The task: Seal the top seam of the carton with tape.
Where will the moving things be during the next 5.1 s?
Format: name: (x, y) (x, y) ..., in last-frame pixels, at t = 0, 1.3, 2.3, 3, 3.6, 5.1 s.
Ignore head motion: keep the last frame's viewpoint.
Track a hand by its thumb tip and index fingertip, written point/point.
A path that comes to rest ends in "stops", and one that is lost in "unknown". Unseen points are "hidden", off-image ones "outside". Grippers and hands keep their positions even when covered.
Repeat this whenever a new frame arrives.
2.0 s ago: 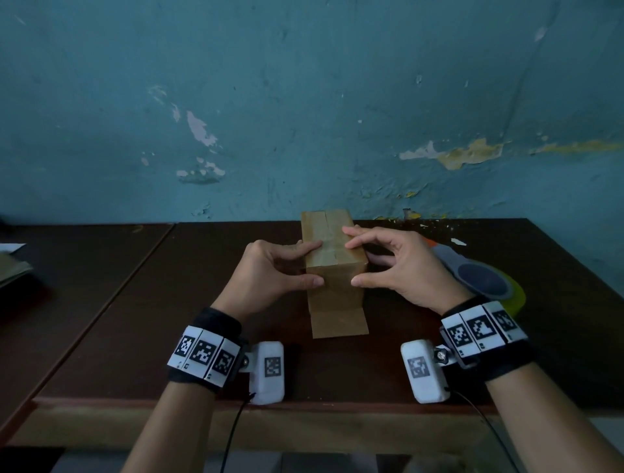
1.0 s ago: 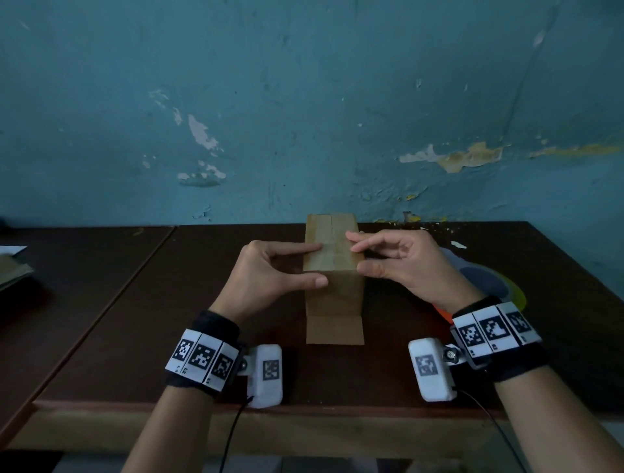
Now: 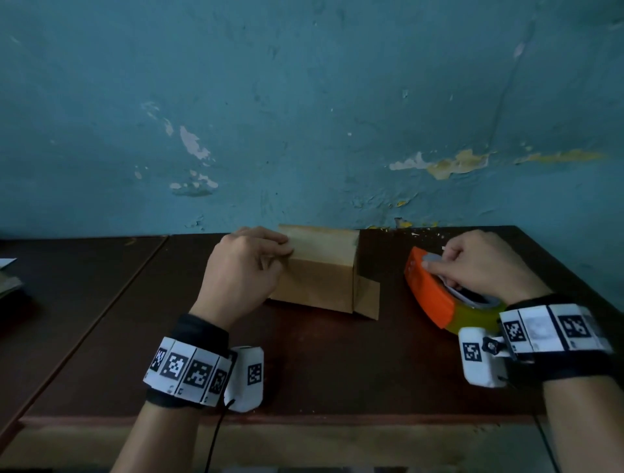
orange tape dispenser with tape roll: (456, 293) (444, 290) (444, 289) (442, 275) (422, 244) (377, 255)
left hand: (277, 257)/(293, 249) (342, 288)/(296, 258) (339, 288)/(297, 237) (318, 293)/(327, 240) (313, 228)/(327, 223) (299, 243)/(301, 250)
right hand: (420, 262)/(443, 276) (405, 290)/(449, 291) (404, 287)/(445, 290) (422, 278)/(448, 281) (440, 227)/(413, 236) (388, 240)/(393, 258)

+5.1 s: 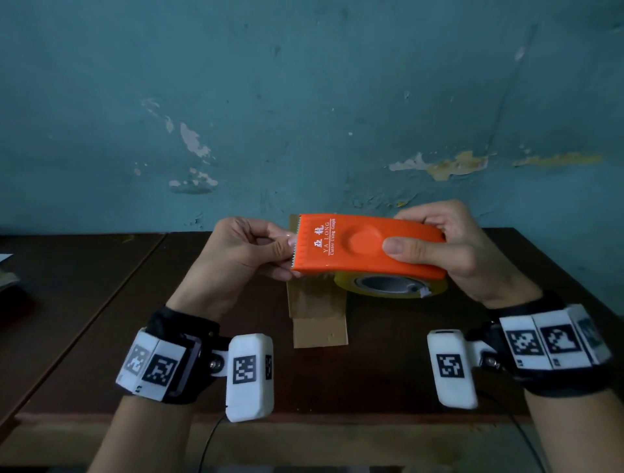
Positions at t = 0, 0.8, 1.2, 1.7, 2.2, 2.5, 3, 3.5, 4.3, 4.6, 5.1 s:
orange tape dispenser with tape roll: hidden (404, 251) (411, 257) (452, 258) (480, 259) (476, 262) (474, 252) (452, 294) (445, 297) stops
strip of clear tape: hidden (285, 249) (287, 251) (296, 252) (341, 246) (341, 247) (285, 271) (293, 246) (298, 248) (319, 250) (328, 247)
left hand: (298, 242)/(299, 249) (249, 238)/(243, 244) (245, 235)/(237, 246) (234, 221)/(223, 233) (310, 230)/(294, 238) (315, 234)/(301, 241) (314, 235)/(300, 240) (311, 216)/(292, 222) (311, 221)/(295, 225) (325, 234)/(314, 237) (336, 224)/(322, 236)
right hand: (387, 239)/(391, 257) (417, 240)/(427, 258) (427, 247)/(429, 260) (441, 253)/(458, 263) (441, 248)/(465, 254) (424, 240)/(464, 258) (450, 232)/(490, 255) (421, 306)/(453, 284) (409, 233)/(426, 251) (384, 224)/(380, 233) (339, 270)/(318, 239)

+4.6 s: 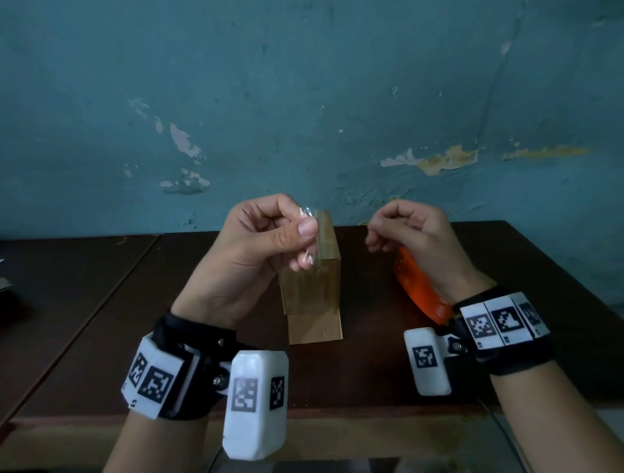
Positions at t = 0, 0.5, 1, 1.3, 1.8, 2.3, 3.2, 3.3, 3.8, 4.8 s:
strip of clear tape: (308, 247) (319, 244) (308, 243) (313, 244) (311, 254) (311, 255) (309, 264) (309, 267) (310, 275) (310, 276)
left hand: (314, 230)/(303, 234) (323, 220)/(311, 233) (272, 224)/(258, 227) (271, 231)/(262, 239) (267, 241)/(261, 250) (266, 243)/(259, 253) (263, 255)/(260, 264) (264, 260)/(261, 268) (273, 275)/(273, 285) (278, 275)/(280, 290)
right hand: (376, 220)/(372, 229) (331, 266)/(310, 236) (350, 245)/(348, 225) (361, 240)/(361, 221) (357, 243)/(362, 230) (355, 244)/(361, 231) (350, 253)/(356, 243) (347, 257)/(355, 247) (339, 269)/(344, 261) (339, 286)/(340, 276)

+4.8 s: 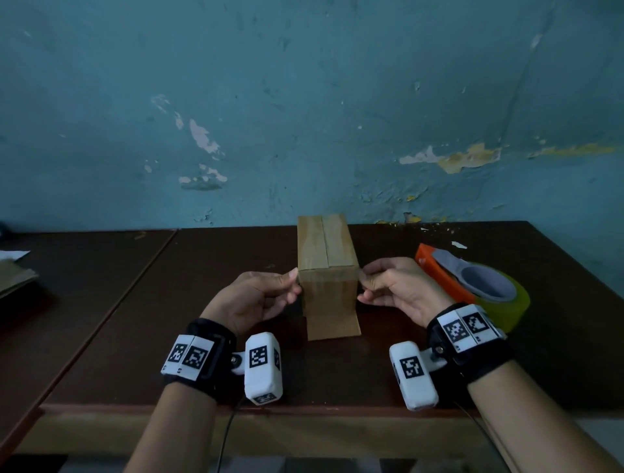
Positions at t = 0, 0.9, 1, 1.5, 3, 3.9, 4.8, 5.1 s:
strip of clear tape: (329, 274) (329, 272) (329, 271) (330, 259) (330, 269) stops
left hand: (298, 272)/(300, 287) (298, 270)/(300, 289) (298, 270)/(300, 289) (276, 254)/(269, 248) (322, 277)/(334, 244) (299, 280)/(322, 248) (315, 295)/(321, 249) (314, 297)/(321, 250)
right hand: (357, 284)/(358, 275) (356, 282)/(357, 275) (355, 281)/(358, 275) (368, 257)/(369, 256) (344, 276)/(338, 242) (346, 259)/(339, 246) (354, 247)/(338, 248) (368, 274)/(341, 251)

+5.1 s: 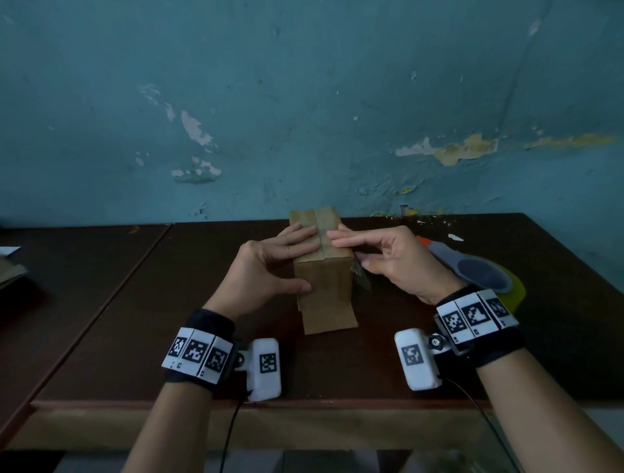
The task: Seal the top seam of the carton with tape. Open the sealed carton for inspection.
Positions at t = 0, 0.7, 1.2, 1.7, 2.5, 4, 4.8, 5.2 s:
small brown cardboard carton: (323, 264) (322, 265) (321, 264) (322, 264) (322, 264) (324, 263) (328, 251) (328, 240)
left hand: (309, 290)/(315, 242) (310, 288)/(316, 241) (309, 288)/(316, 241) (311, 287)/(316, 240) (314, 280)/(314, 236) (323, 269)/(317, 233) (308, 288)/(277, 208) (309, 292)/(284, 214)
right hand: (364, 267)/(336, 244) (345, 273)/(335, 243) (342, 278)/(334, 243) (341, 285)/(334, 229) (335, 279)/(334, 230) (334, 265)/(337, 229) (374, 224)/(366, 215) (383, 218)/(370, 225)

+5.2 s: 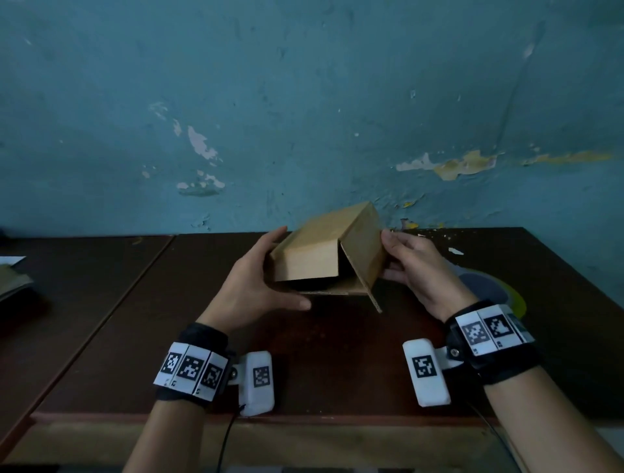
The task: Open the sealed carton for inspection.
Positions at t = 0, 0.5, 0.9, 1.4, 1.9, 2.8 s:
small brown cardboard carton: (330, 254) (327, 260) (326, 266) (329, 277) (327, 281) (324, 279)
left hand: (310, 305)/(286, 228) (300, 267)/(287, 243) (289, 250)/(271, 224) (312, 267)/(273, 208) (315, 245)/(271, 192) (226, 218)/(253, 221)
right hand: (383, 233)/(371, 240) (380, 238)/(367, 240) (388, 217)/(365, 211) (365, 238)/(349, 243) (365, 225)/(348, 228) (399, 210)/(365, 235)

